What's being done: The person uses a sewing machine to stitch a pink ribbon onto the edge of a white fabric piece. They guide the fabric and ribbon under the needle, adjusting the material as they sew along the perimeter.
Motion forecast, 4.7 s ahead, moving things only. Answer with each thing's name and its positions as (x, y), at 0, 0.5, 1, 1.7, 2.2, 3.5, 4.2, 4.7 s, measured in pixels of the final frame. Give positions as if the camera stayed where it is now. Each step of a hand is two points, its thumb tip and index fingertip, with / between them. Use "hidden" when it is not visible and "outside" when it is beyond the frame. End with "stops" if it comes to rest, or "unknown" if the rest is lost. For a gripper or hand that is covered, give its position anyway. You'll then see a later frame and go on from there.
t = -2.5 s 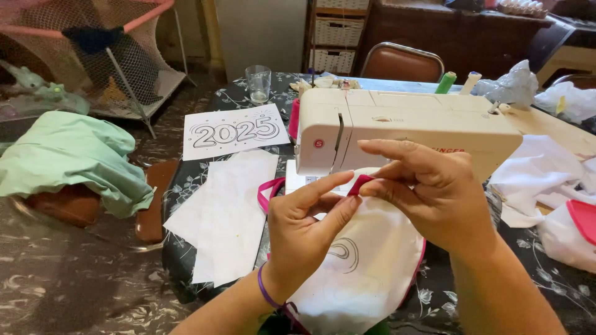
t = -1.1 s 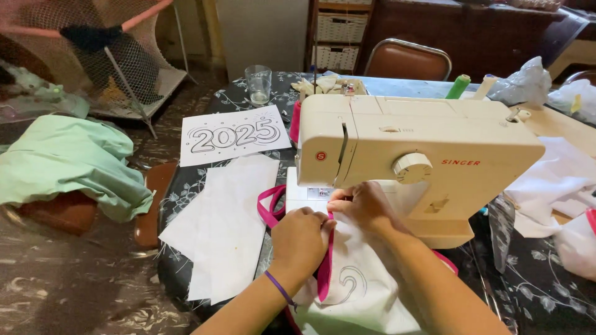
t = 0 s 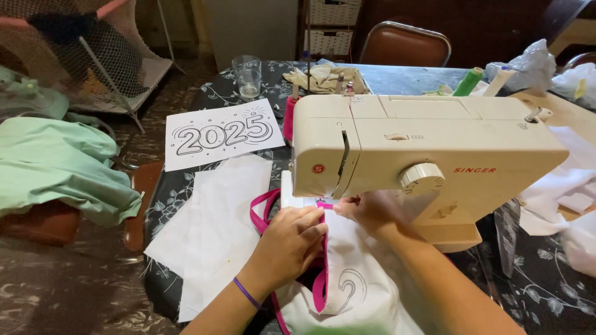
white fabric piece with pink trim: (361, 277) (358, 272) (357, 270) (358, 266) (355, 269) (386, 310) (389, 302) (373, 303)
long pink ribbon: (324, 251) (322, 250) (322, 250) (320, 248) (318, 254) (312, 273) (315, 277) (317, 273)
right hand: (336, 207)/(343, 212) (328, 201)/(349, 193) (329, 203)/(356, 197) (340, 189)/(346, 186) (350, 191)/(353, 195) outside outside (335, 222)/(331, 211)

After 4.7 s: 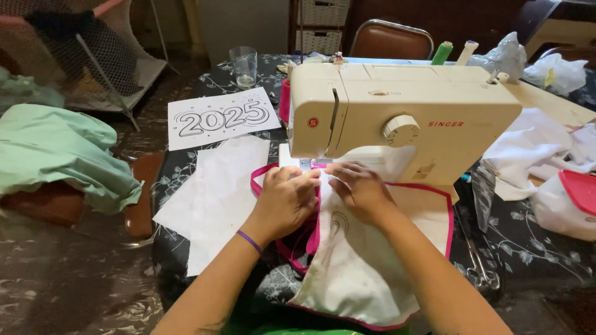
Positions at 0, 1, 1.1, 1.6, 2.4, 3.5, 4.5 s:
white fabric piece with pink trim: (365, 249) (374, 224) (375, 223) (373, 221) (373, 220) (371, 216) (377, 222)
long pink ribbon: (315, 228) (319, 212) (319, 211) (319, 210) (318, 212) (316, 218) (315, 222)
right hand: (330, 181)/(326, 173) (331, 177)/(323, 167) (332, 178)/(322, 167) (331, 181)/(323, 168) (334, 179)/(324, 169) (341, 211)/(332, 197) (342, 227)/(332, 210)

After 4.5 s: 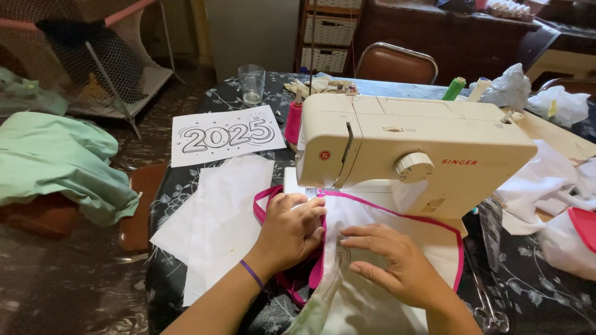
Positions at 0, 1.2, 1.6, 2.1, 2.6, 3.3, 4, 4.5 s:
white fabric piece with pink trim: (386, 262) (384, 253) (389, 234) (395, 230) (396, 235) stops
long pink ribbon: (320, 256) (321, 249) (324, 232) (324, 231) (324, 233) (324, 232) (322, 223) (323, 220)
left hand: (321, 228)/(323, 213) (321, 226)/(322, 207) (319, 220)/(324, 198) stops
right hand: (350, 267)/(340, 247) (323, 232)/(325, 195) (324, 243)/(329, 197) (327, 249)/(340, 203) (326, 247)/(338, 202) (324, 243)/(335, 201) (319, 231)/(333, 196) (319, 232)/(331, 196)

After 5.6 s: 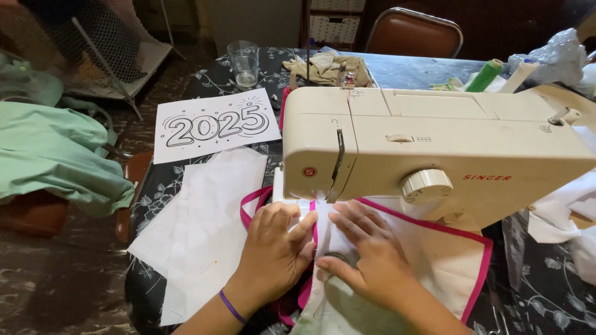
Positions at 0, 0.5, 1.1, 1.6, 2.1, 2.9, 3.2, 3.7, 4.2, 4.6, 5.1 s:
white fabric piece with pink trim: (402, 268) (401, 275) (397, 296) (403, 309) (399, 293) (400, 286) (400, 282) (401, 276) stops
long pink ribbon: (314, 242) (310, 271) (316, 307) (309, 322) (309, 287) (314, 273) (315, 266) (316, 258) (317, 250) (319, 251) (318, 264)
left hand: (313, 240)/(315, 214) (309, 302)/(306, 279) outside outside (313, 307)/(317, 277) (321, 305)/(308, 314) (320, 303)/(309, 312) (327, 305)/(313, 309) (319, 293)/(307, 304) (308, 298)/(313, 304) (328, 317)/(317, 297)
right hand: (323, 262)/(331, 215) (331, 318)/(334, 296) (314, 334)/(318, 302) (343, 328)/(353, 330) (329, 317)/(338, 318) (332, 322)/(347, 329) (326, 321)/(338, 324) (328, 319)/(341, 323) (327, 317)/(335, 319) (328, 293)/(321, 263) (319, 279)/(311, 237)

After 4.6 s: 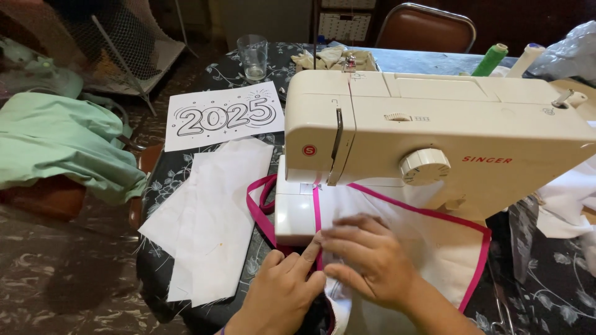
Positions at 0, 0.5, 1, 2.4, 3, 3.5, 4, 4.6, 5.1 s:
long pink ribbon: (319, 233) (318, 245) (320, 242) (322, 237) (322, 237) (321, 236) stops
left hand: (307, 279)/(312, 284) (324, 293)/(315, 275) (313, 200)/(302, 160) (313, 208)/(317, 206) (309, 208)/(315, 200) (308, 202)/(307, 197) (312, 213)/(306, 222) (314, 217)/(314, 218) (310, 216)/(310, 217)
right hand: (326, 270)/(320, 242) (318, 260)/(312, 220) (322, 268)/(312, 221) (331, 270)/(312, 219) (331, 264)/(314, 214) (329, 259)/(312, 210) (330, 257)/(310, 210) (324, 251)/(305, 205) (328, 253)/(310, 204)

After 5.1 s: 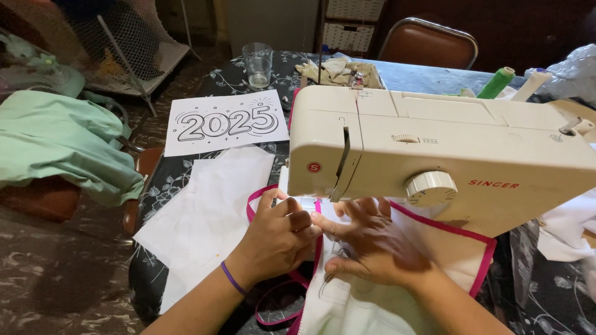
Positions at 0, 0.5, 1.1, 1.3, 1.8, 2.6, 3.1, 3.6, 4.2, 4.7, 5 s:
white fabric piece with pink trim: (399, 270) (395, 269) (390, 267) (388, 268) (398, 269) (404, 284) (407, 309) (400, 306) (396, 305) (396, 308) (396, 311)
long pink ribbon: (319, 251) (317, 249) (317, 244) (317, 243) (315, 242) (313, 290) (306, 297) (305, 315) (301, 329) (301, 333) outside
left hand: (311, 232)/(311, 233) (308, 231)/(314, 225) (303, 231)/(316, 220) (303, 230)/(314, 220) (300, 231)/(313, 224) (306, 242)/(320, 229) (303, 319)/(306, 308) outside outside outside outside
right hand: (328, 272)/(310, 219) (329, 266)/(312, 216) (332, 260)/(311, 211) (329, 260)/(308, 208) outside/(320, 286) outside outside outside outside outside outside

